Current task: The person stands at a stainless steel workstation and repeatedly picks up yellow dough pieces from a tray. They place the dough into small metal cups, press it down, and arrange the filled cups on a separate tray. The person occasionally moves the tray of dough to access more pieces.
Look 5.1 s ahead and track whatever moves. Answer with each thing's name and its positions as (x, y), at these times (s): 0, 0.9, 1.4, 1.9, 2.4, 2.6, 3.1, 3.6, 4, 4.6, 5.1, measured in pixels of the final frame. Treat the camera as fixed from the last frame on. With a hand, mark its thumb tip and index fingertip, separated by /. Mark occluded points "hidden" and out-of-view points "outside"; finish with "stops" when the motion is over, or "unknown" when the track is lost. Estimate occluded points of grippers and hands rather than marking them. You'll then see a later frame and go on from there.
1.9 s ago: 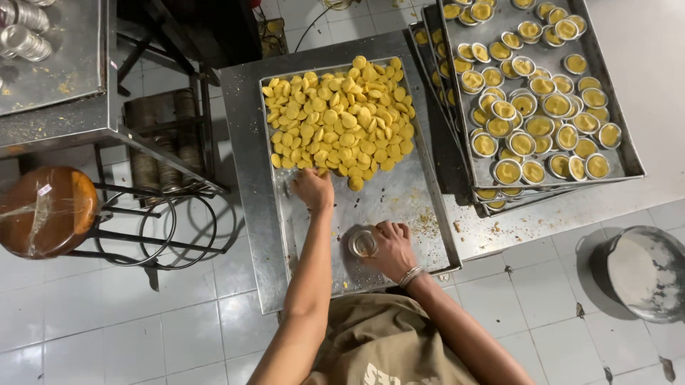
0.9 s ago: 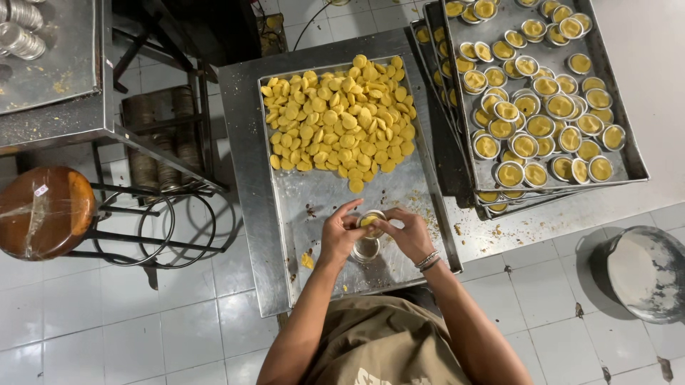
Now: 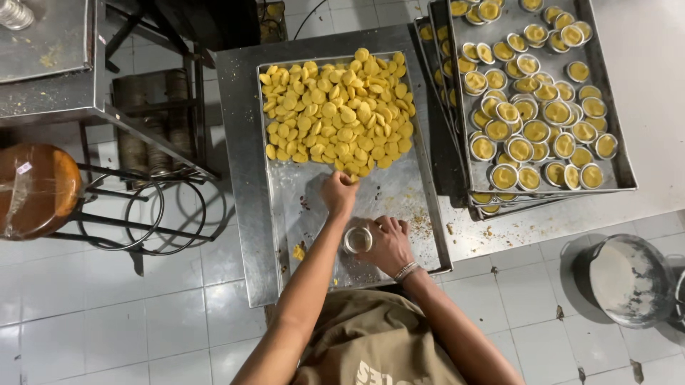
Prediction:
small metal cup: (358, 240) (364, 222) (375, 229) hidden hidden hidden hidden hidden hidden hidden hidden
small metal cup: hidden (360, 243) (360, 243) (358, 240) (373, 226) (381, 214) (367, 221) (451, 158) (545, 83) stops
yellow dough disc: (352, 178) (362, 222) (373, 227) hidden hidden hidden hidden hidden hidden hidden hidden
yellow dough disc: hidden hidden hidden hidden (330, 155) (370, 207) (367, 220) (451, 157) (545, 83) stops
left hand: (358, 185)/(350, 184) (364, 224)/(346, 199) (373, 229)/(346, 199) (340, 153)/(352, 151) (338, 163)/(331, 153) (372, 210)/(367, 204) (371, 218)/(353, 196) (321, 191)/(318, 185) (287, 145)/(278, 133) (277, 217)/(266, 209) (252, 247)/(247, 239)
right hand: (356, 258)/(365, 224) (365, 234)/(371, 217) (380, 224)/(379, 228) (364, 255)/(371, 221) (370, 248)/(379, 216) (372, 232)/(389, 204) (367, 215)/(368, 217) (458, 184)/(448, 185) (350, 262)/(361, 228) (414, 185)/(420, 176) (422, 201)/(419, 210)

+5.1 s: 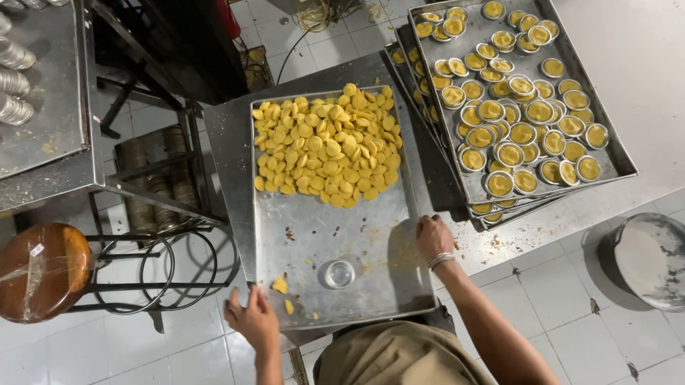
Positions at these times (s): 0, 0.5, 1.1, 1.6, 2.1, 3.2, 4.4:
metal tray of yellow dough discs: (338, 205) (291, 195) (294, 186) (311, 212) (341, 233) (347, 235) (347, 235)
small metal cup: (339, 275) (232, 234) (226, 233) (226, 233) (226, 233) (356, 305) (448, 304)
yellow dough disc: hidden hidden hidden hidden hidden (392, 273) (387, 300)
left hand: (261, 294)/(255, 287) (260, 257)/(243, 233) (304, 267)/(302, 266) (300, 316)/(304, 306) (303, 297)/(297, 282) (362, 313)/(331, 283) (391, 302)/(385, 282)
right hand: (422, 221)/(421, 231) (391, 207)/(385, 203) (405, 193)/(400, 184) (432, 255)/(424, 246) (449, 282)/(449, 277) (383, 275)/(393, 275) (396, 292)/(393, 295)

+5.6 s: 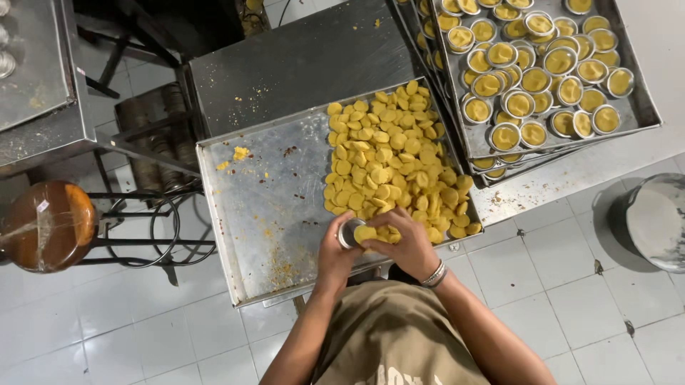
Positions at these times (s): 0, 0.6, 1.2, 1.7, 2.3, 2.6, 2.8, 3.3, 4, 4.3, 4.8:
metal tray of yellow dough discs: (338, 190) (338, 190) (338, 190) (338, 190) (338, 190) (338, 190) (338, 190) (329, 183) (316, 121) (320, 118) (331, 115)
small metal cup: (351, 233) (377, 237) (519, 97) stops
small metal cup: hidden (331, 249) (339, 247) (330, 248) (371, 236) (374, 242) (443, 176) hidden hidden hidden hidden
small metal cup: hidden hidden hidden hidden hidden hidden (331, 250) (331, 250) (331, 250) (331, 250) (274, 115)
yellow dough disc: (365, 234) (377, 236) (521, 97) (521, 97) (521, 97) (521, 97) (521, 97) (521, 97) hidden hidden hidden
yellow dough disc: hidden hidden hidden (389, 223) (368, 241) (368, 242) (438, 178) hidden hidden hidden hidden
left hand: (367, 241)/(349, 211) (390, 244)/(380, 214) (354, 256)/(329, 224) (346, 247)/(321, 234) (375, 240)/(364, 218) (381, 253)/(372, 227) (305, 247)/(280, 234) (229, 286)/(219, 282) (263, 203)/(251, 198) (282, 216)/(277, 209) (275, 125)/(260, 106)
right hand: (363, 244)/(368, 222) (381, 231)/(384, 235) (448, 177)/(446, 178) (378, 223)/(390, 217) (370, 239)/(374, 239) (377, 244)/(380, 250) (447, 188)/(440, 188) (478, 217)/(478, 231) (419, 198)/(420, 188) (441, 170)/(447, 159) (443, 182)/(455, 176)

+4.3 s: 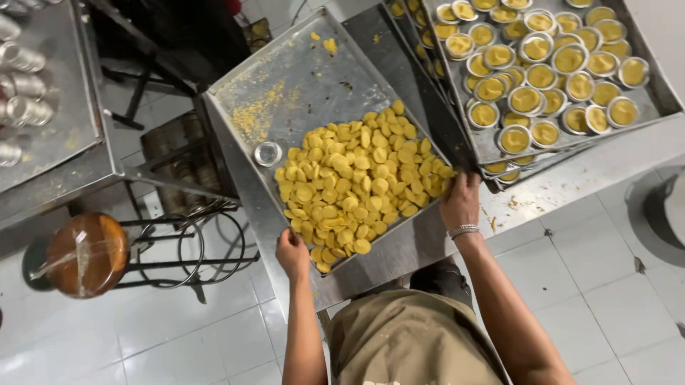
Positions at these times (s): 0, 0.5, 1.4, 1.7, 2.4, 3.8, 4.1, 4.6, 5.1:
metal tray of yellow dough discs: (329, 139) (339, 136) (344, 141) (337, 138) (331, 131) stops
small metal cup: (268, 154) (280, 143) (278, 134) (337, 178) (420, 248) (464, 204) (576, 76) stops
small metal cup: hidden hidden hidden hidden hidden (436, 239) (425, 243) (440, 234) (450, 214)
yellow dough disc: hidden hidden hidden hidden hidden (461, 205) (576, 76) stops
yellow dough disc: hidden hidden hidden hidden hidden hidden hidden (439, 204) (454, 220)
left hand: (298, 237)/(293, 230) (286, 151)/(270, 134) (295, 141)/(273, 132) (359, 193)/(339, 164) (426, 273)/(426, 228) (457, 248)/(436, 229) (439, 251)/(410, 237) (453, 243)/(424, 221) (468, 227)/(440, 213)
right hand: (451, 182)/(456, 170) (455, 193)/(467, 186) (443, 221)/(452, 210) (444, 211)/(454, 193) (442, 200)/(447, 193) (493, 194)/(493, 210) (482, 194)/(475, 190) (440, 214)/(442, 203) (455, 217)/(454, 201)

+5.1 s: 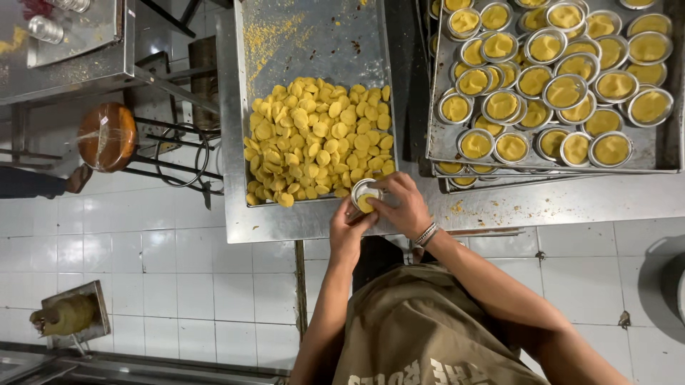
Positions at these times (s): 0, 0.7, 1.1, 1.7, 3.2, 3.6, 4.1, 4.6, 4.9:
small metal cup: (365, 195) (371, 176) hidden hidden hidden hidden hidden hidden hidden
small metal cup: hidden (361, 215) (359, 212) (347, 209) (534, 48) (534, 48) hidden hidden hidden
small metal cup: hidden hidden hidden hidden (359, 217) (359, 213) (345, 199) (366, 186) (362, 190)
yellow dough disc: (366, 202) (371, 176) hidden hidden hidden hidden hidden hidden hidden
yellow dough disc: hidden hidden hidden (374, 178) (532, 48) (532, 48) hidden hidden hidden
left hand: (379, 213)/(361, 192) (376, 182)/(365, 171) (368, 229)/(339, 210) (361, 220)/(338, 198) (364, 226)/(337, 209) (371, 224)/(346, 207) (357, 208)/(338, 190) (369, 201)/(356, 171) (359, 193)/(352, 173)
right hand: (368, 200)/(372, 184) (380, 170)/(380, 177) (391, 169)/(387, 165) (378, 188)/(380, 171) (404, 167)/(401, 160) (379, 185)/(384, 180) (380, 174)/(376, 171) (360, 187)/(365, 180) (361, 186)/(365, 197)

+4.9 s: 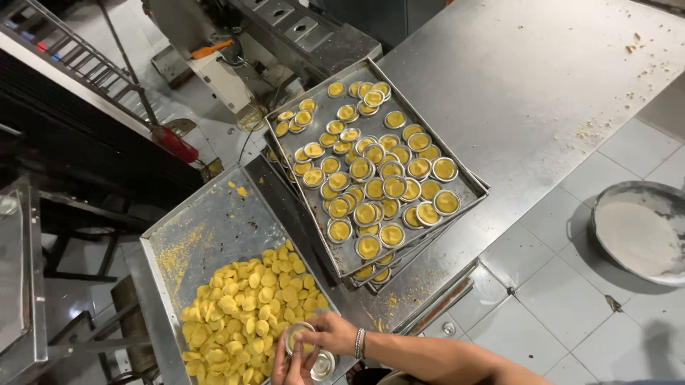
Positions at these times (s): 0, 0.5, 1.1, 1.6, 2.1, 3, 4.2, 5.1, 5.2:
small metal cup: (301, 339) (293, 341) (296, 358) (303, 341) (308, 332) (341, 336) (305, 350) hidden hidden
yellow dough disc: (302, 340) (292, 343) (292, 364) (300, 345) hidden hidden (306, 353) hidden hidden
left hand: (298, 344)/(287, 328) (297, 343)/(283, 327) (302, 354)/(293, 320) (297, 340)/(302, 314) (305, 338)/(307, 323) (337, 346)/(342, 344) (300, 352)/(291, 344) (322, 365)/(292, 366) (322, 366)/(291, 367)
right hand: (296, 337)/(307, 344) (296, 345)/(282, 334) (298, 384)/(282, 364) (306, 358)/(294, 317) (308, 348)/(298, 313) (345, 352)/(332, 317) (304, 349)/(309, 354) (306, 330)/(297, 318) (310, 330)/(301, 320)

